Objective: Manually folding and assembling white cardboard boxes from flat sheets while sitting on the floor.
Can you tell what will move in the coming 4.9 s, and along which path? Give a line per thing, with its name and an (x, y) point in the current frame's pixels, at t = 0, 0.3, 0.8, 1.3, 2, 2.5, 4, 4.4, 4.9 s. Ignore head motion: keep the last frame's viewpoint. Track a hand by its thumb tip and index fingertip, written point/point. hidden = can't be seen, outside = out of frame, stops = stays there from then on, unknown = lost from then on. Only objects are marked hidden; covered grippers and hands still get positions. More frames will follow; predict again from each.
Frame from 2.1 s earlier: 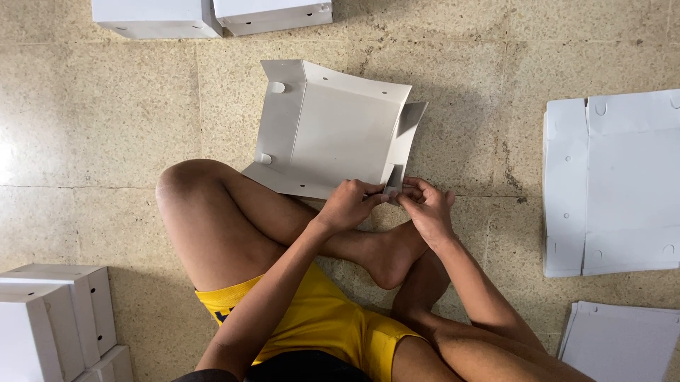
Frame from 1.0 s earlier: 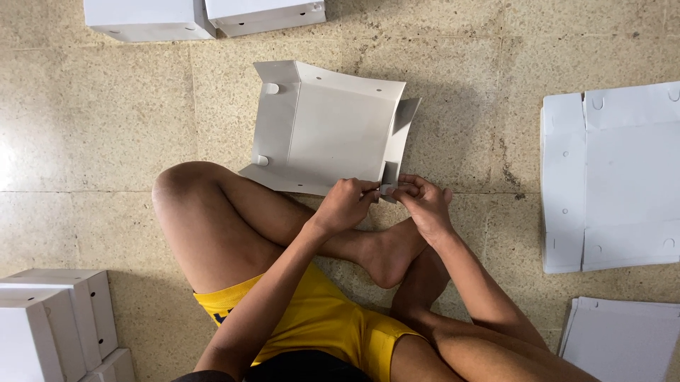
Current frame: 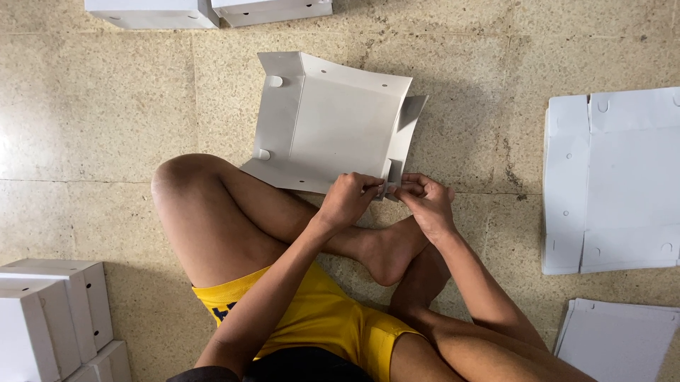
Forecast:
white cardboard box being folded: (337, 125) (338, 125) (338, 125) (335, 126) (336, 125) (336, 127) (391, 100) (390, 105) (385, 107)
left hand: (377, 187)/(382, 181) (379, 189)/(382, 181) (379, 189)/(382, 179) (376, 188)/(383, 175) (377, 191)/(383, 180) (380, 190)/(381, 186) (352, 168)/(323, 126) (357, 169)/(344, 143) (346, 172)/(339, 149)
right hand: (389, 190)/(397, 178) (390, 190)/(398, 178) (388, 190)/(396, 178) (394, 196)/(395, 185) (384, 198)/(393, 183) (381, 198)/(395, 175) (417, 177)/(448, 140) (407, 177)/(418, 149) (408, 181)/(420, 152)

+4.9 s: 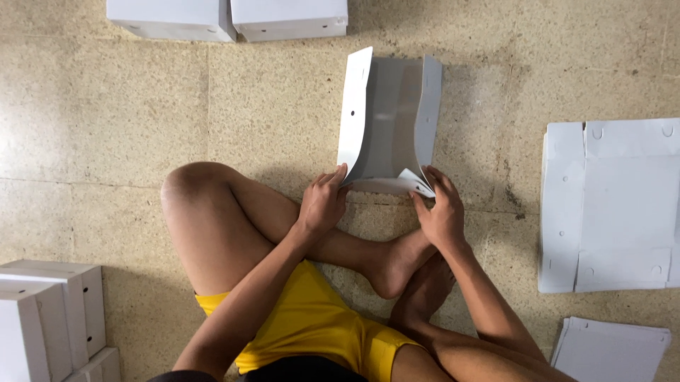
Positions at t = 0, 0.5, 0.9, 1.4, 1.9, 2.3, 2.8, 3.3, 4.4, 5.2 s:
white cardboard box being folded: (391, 125) (368, 135) (366, 141) (347, 149) (340, 155) stops
left hand: (351, 185)/(345, 163) (367, 196)/(342, 194) (405, 203)/(412, 193) (393, 191)/(406, 181) (396, 184)/(408, 176) (401, 183)/(411, 167) (401, 186)/(410, 170) (393, 181)/(404, 173) (395, 179)/(405, 174) (405, 177)/(410, 172)
right hand: (410, 196)/(423, 169) (419, 190)/(434, 170) (417, 197)/(429, 177) (415, 186)/(431, 169) stops

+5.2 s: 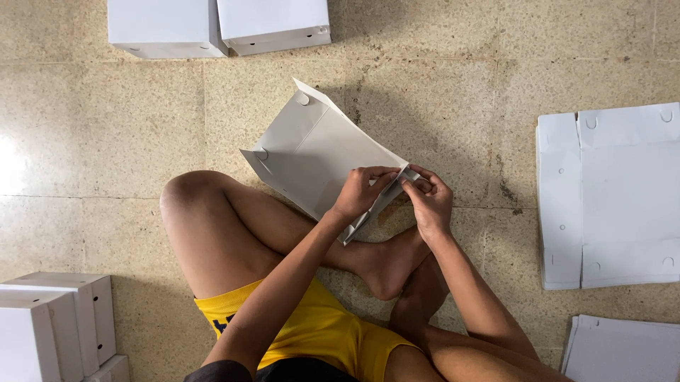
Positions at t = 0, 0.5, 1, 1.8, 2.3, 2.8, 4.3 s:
white cardboard box being folded: (324, 158) (325, 157) (325, 156) (330, 158) (339, 157) (377, 137) (363, 137)
left hand: (391, 176)/(397, 171) (394, 176)/(399, 168) (394, 176)/(399, 165) (396, 176)/(401, 182) (380, 206)/(410, 198) (313, 188)/(314, 155) (349, 199)/(363, 198)
right hand: (403, 182)/(413, 167) (405, 179)/(411, 164) (410, 181)/(420, 163) (402, 185)/(424, 166) (423, 183)/(416, 175) (408, 194)/(454, 162) (372, 206)/(375, 191)

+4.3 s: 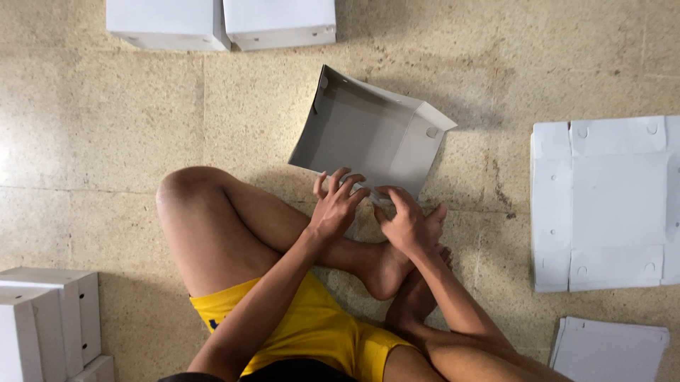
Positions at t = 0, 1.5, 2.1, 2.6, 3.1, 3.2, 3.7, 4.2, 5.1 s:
white cardboard box being folded: (368, 136) (352, 136) (354, 132) (365, 140) (373, 135) stops
left hand: (351, 198)/(366, 197) (326, 184)/(296, 147) (328, 181)/(309, 150) (325, 176)/(312, 144) (319, 169)/(315, 175) (318, 166)/(317, 175) (318, 163)/(317, 162) (324, 166)/(318, 158) (327, 165)/(317, 156)
right hand: (373, 205)/(377, 190) (409, 176)/(418, 179) (392, 184)/(409, 165) (391, 181)/(412, 168) (404, 175)/(412, 187) (407, 176)/(411, 187) (411, 172)/(416, 176) (410, 172)/(423, 176) (408, 175)/(413, 180)

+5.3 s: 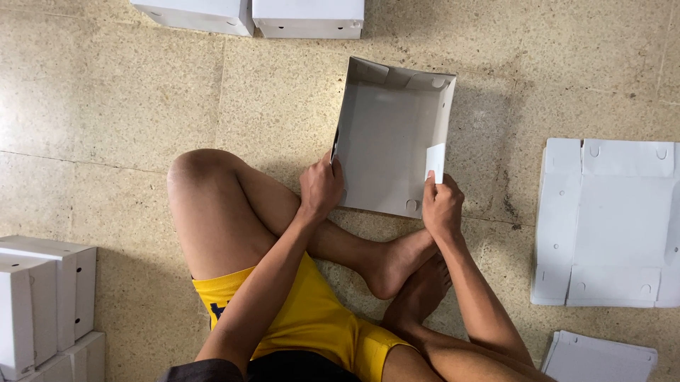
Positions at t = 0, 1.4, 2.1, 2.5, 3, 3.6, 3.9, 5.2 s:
white cardboard box being folded: (394, 136) (399, 137) (398, 137) (398, 136) (397, 137) (397, 127) (401, 118) (396, 126)
left hand: (337, 160)/(337, 158) (344, 161)/(343, 153) (339, 157)/(338, 145) (344, 165)/(341, 141) (337, 160)/(337, 151) (357, 172)/(332, 134) (363, 195)/(338, 131) (360, 177)/(347, 151)
right hand: (429, 175)/(426, 184) (428, 177)/(434, 173) (425, 177)/(436, 166) (425, 177)/(434, 163) (427, 179)/(434, 175) (400, 189)/(450, 153) (398, 201)/(453, 147) (415, 182)/(438, 154)

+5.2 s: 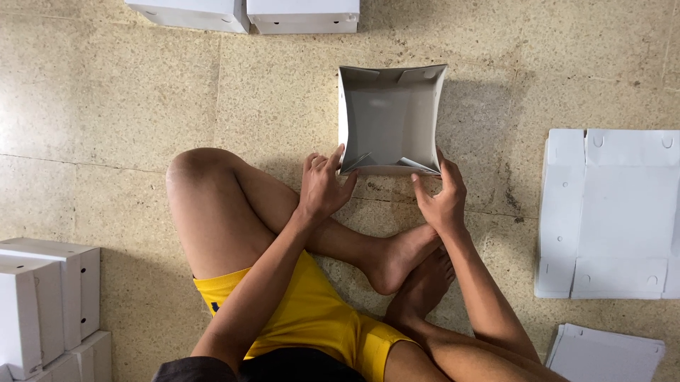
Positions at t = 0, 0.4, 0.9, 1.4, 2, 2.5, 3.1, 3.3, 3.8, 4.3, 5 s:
white cardboard box being folded: (391, 121) (389, 126) (391, 122) (394, 132) (363, 132) (356, 134) stops
left hand: (356, 173)/(342, 147) (355, 164)/(346, 152) (366, 182)/(352, 161) (388, 206)/(380, 191) (393, 206)/(384, 186) (392, 204)/(390, 182) (395, 201)/(392, 182) (393, 201)/(390, 182) (393, 201)/(388, 183) (394, 200)/(389, 183) (389, 190)/(387, 183)
right hand: (412, 177)/(434, 148) (412, 175)/(425, 158) (433, 170)/(460, 150) (434, 171)/(463, 146) (389, 196)/(396, 178) (395, 194)/(396, 179) (394, 191)/(391, 193) (395, 193)/(394, 197) (396, 190)/(393, 196) (407, 187)/(402, 194) (408, 188)/(403, 201)

